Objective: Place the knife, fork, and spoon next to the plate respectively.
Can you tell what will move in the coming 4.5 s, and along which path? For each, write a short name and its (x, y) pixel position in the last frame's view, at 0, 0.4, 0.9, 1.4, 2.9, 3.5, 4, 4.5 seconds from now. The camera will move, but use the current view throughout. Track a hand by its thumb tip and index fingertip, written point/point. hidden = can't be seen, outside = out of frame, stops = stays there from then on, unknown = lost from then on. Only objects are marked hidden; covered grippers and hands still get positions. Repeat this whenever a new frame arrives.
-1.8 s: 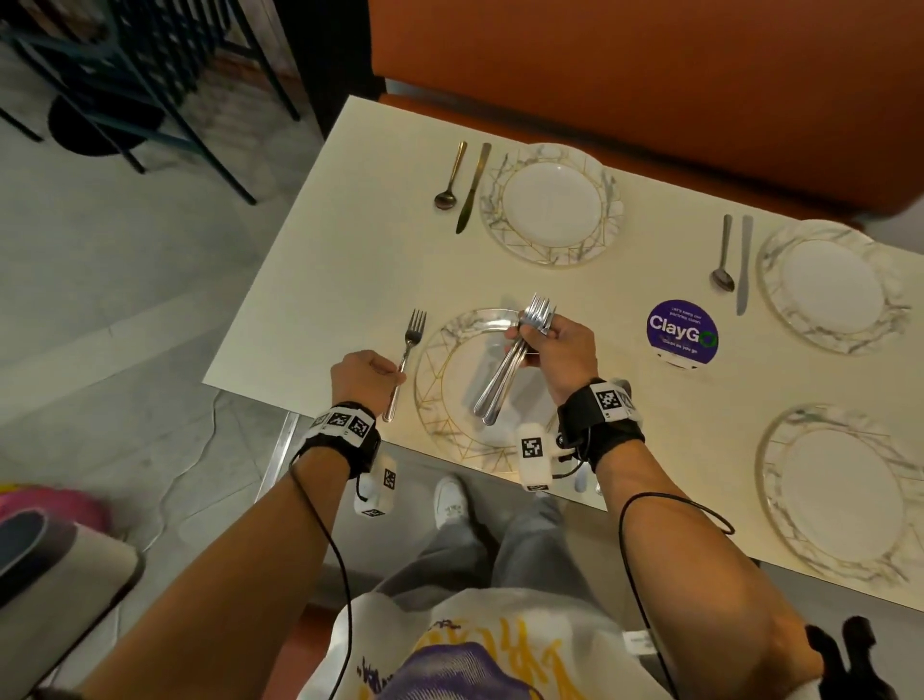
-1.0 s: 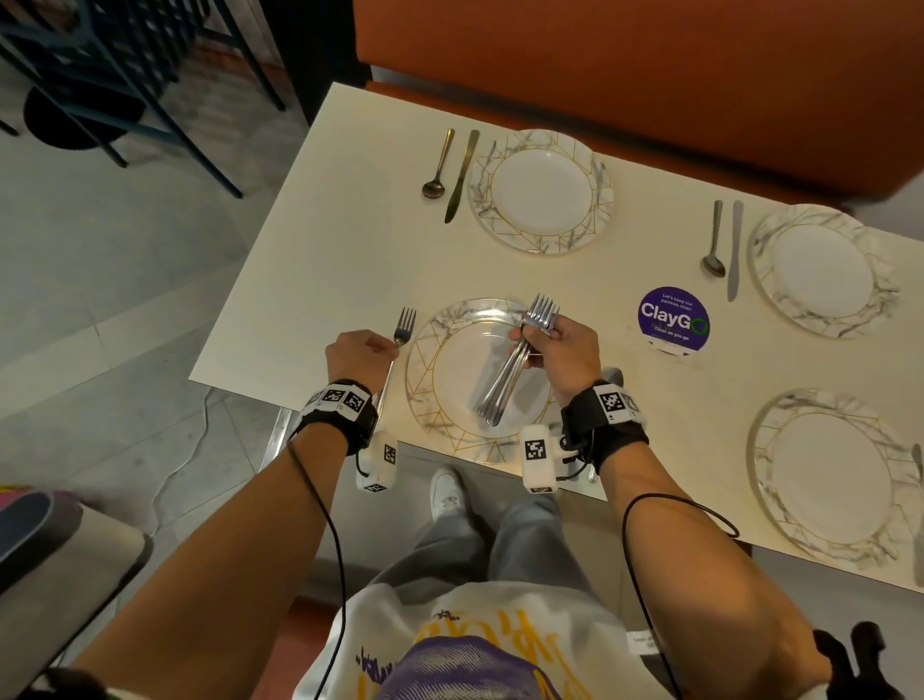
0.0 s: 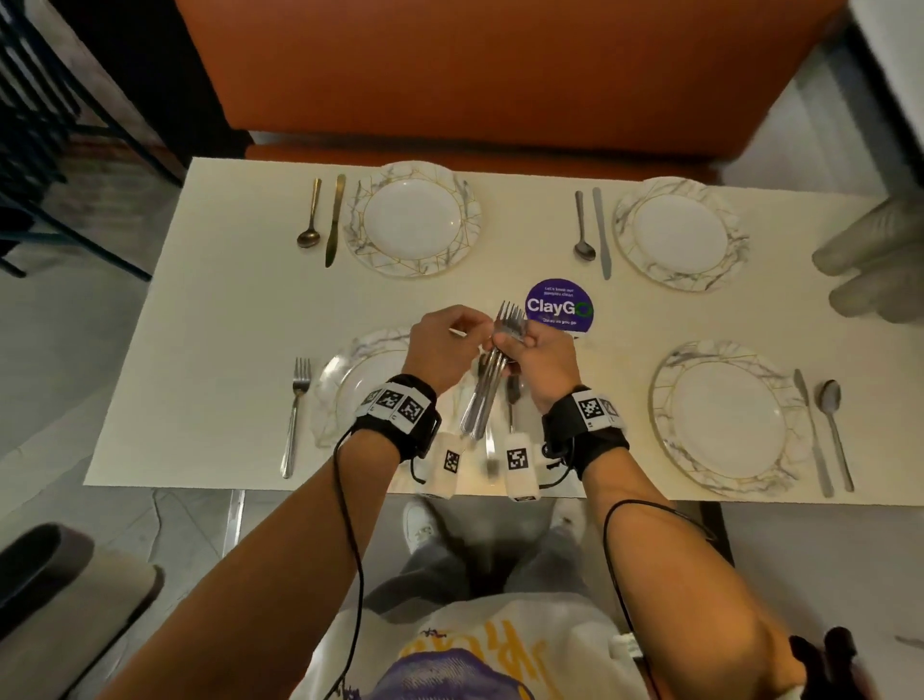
silver fork: (491, 372) (615, 377) (647, 378) (623, 407) (638, 426) stops
silver fork: (494, 374) (613, 380) (692, 388) (706, 400) (713, 375) (669, 314) (661, 320) (718, 279)
silver fork: (489, 371) (614, 377) (695, 388) (708, 400) (716, 375) (673, 312) (664, 320) (713, 280)
left hand: (488, 325)/(489, 327) (612, 330)/(612, 329) (632, 344)/(632, 341) (603, 375)/(617, 375) (713, 392)/(706, 394) (663, 297)/(639, 289) (668, 311)/(669, 305) (721, 266)/(710, 272)
right hand: (500, 338)/(497, 327) (618, 346)/(614, 337) (694, 360)/(688, 352) (709, 371)/(705, 363) (723, 345)/(714, 338) (706, 327)/(703, 317) (673, 343)/(669, 332) (724, 294)/(726, 291)

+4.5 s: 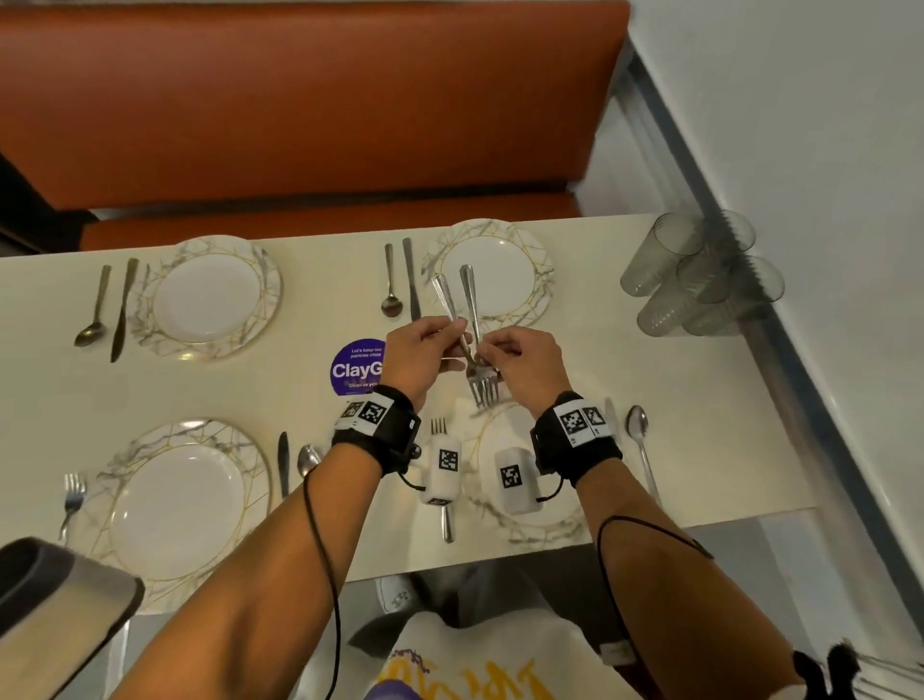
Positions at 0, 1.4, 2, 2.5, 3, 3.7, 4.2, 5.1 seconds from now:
silver fork: (476, 332) (559, 271) stops
silver fork: (461, 338) (496, 308) (492, 312) (483, 313) (454, 326) (283, 356) (296, 295) (295, 292)
left hand: (461, 324)/(461, 329) (495, 290)/(498, 296) (493, 296)/(498, 301) (486, 296)/(490, 300) (458, 305)/(465, 311) (277, 390)/(277, 384) (237, 364)/(247, 365) (236, 358)/(247, 354)
right hand: (480, 348)/(481, 345) (563, 280)/(564, 282) (566, 283)/(565, 286) (576, 270)/(570, 271) (461, 284)/(463, 295) (282, 363)/(285, 354) (291, 298)/(296, 295) (295, 291)/(303, 296)

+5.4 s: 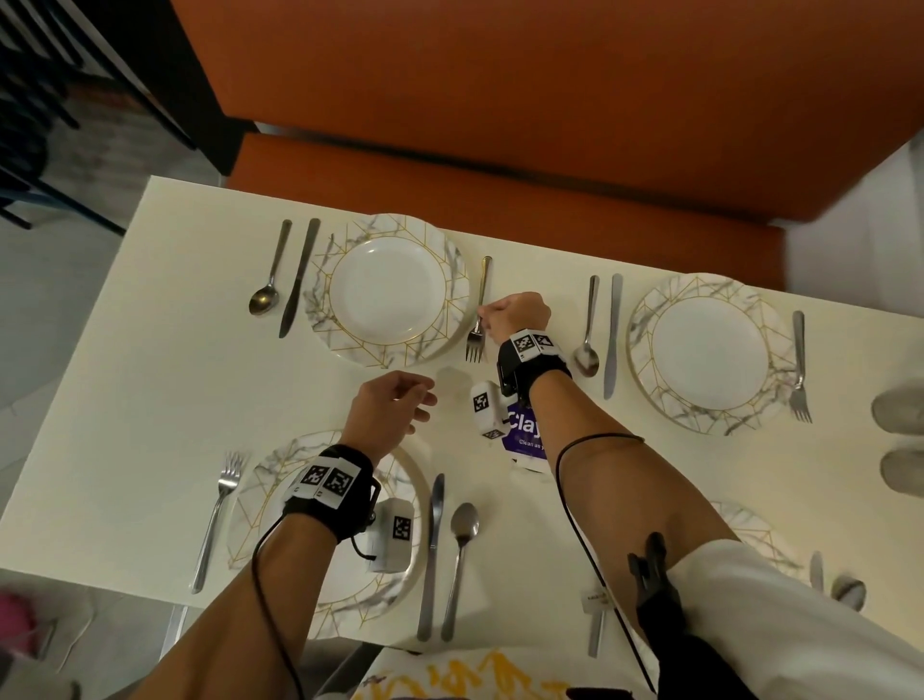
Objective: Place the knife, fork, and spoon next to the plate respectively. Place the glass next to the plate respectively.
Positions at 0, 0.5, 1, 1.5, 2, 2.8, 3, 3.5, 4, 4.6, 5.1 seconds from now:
ribbed drinking glass: (904, 471) (904, 471) (904, 471) (904, 471) outside (864, 459) (830, 442) (629, 392) (339, 347) (299, 328) (297, 331)
ribbed drinking glass: outside outside outside outside outside outside outside (719, 422) (434, 392) (425, 407) (425, 416)
left hand: (417, 388)/(431, 386) (446, 407)/(460, 407) (659, 528)/(667, 530) outside outside outside outside (713, 477)/(679, 394) (347, 397)/(303, 332) (293, 374)/(260, 315) (304, 379)/(240, 311)
right hand: (481, 308)/(485, 317) (533, 367)/(525, 368) (749, 556)/(730, 544) outside outside outside outside (746, 481)/(786, 417) (402, 451)/(429, 377) (388, 462)/(414, 388) (384, 474)/(419, 391)

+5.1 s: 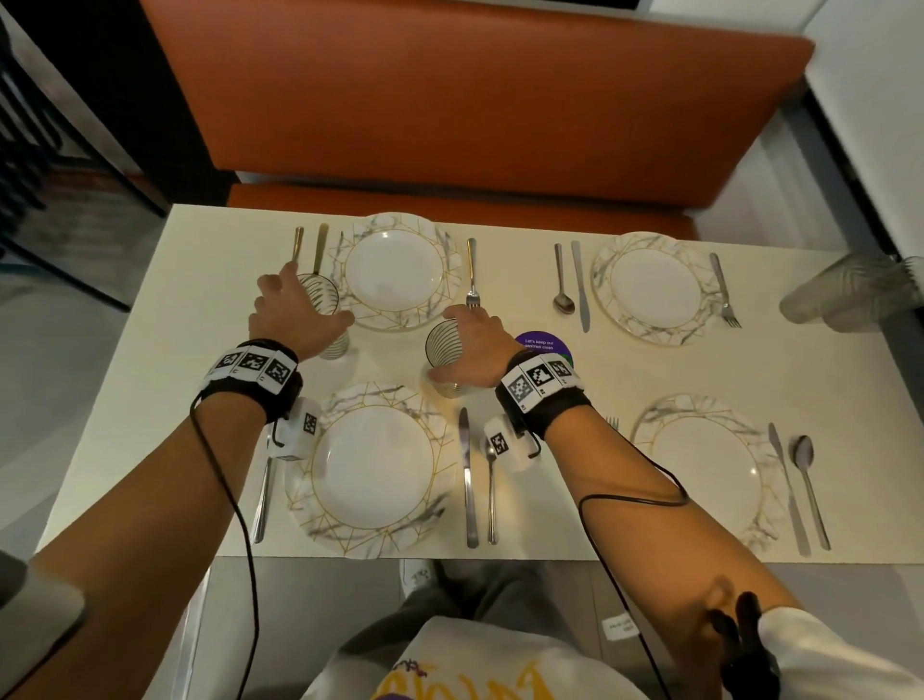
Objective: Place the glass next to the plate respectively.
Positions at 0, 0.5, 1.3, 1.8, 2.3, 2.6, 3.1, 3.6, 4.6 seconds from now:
ribbed drinking glass: (323, 307) (304, 321) stops
ribbed drinking glass: (823, 290) (823, 290) (820, 284) (787, 299) (762, 302) (701, 313) (622, 322) (608, 333) (607, 326)
ribbed drinking glass: (876, 297) (876, 297) (876, 297) (858, 292) (823, 313) (775, 343) (749, 377) (754, 374) (768, 378)
left hand: (350, 318)/(291, 272) (456, 291)/(444, 269) (906, 289)/(887, 255) (867, 306)/(868, 271) (852, 307)/(845, 271) (791, 323)/(778, 282) (701, 340)/(672, 283) (700, 355)/(649, 290) (696, 351)/(637, 290)
right hand: (430, 376)/(445, 316) (539, 332)/(542, 311) (914, 342)/(903, 333) (919, 290)/outside (875, 313)/(891, 280) (828, 346)/(842, 308) (788, 391)/(797, 350) (777, 383)/(801, 336) (806, 373)/(838, 339)

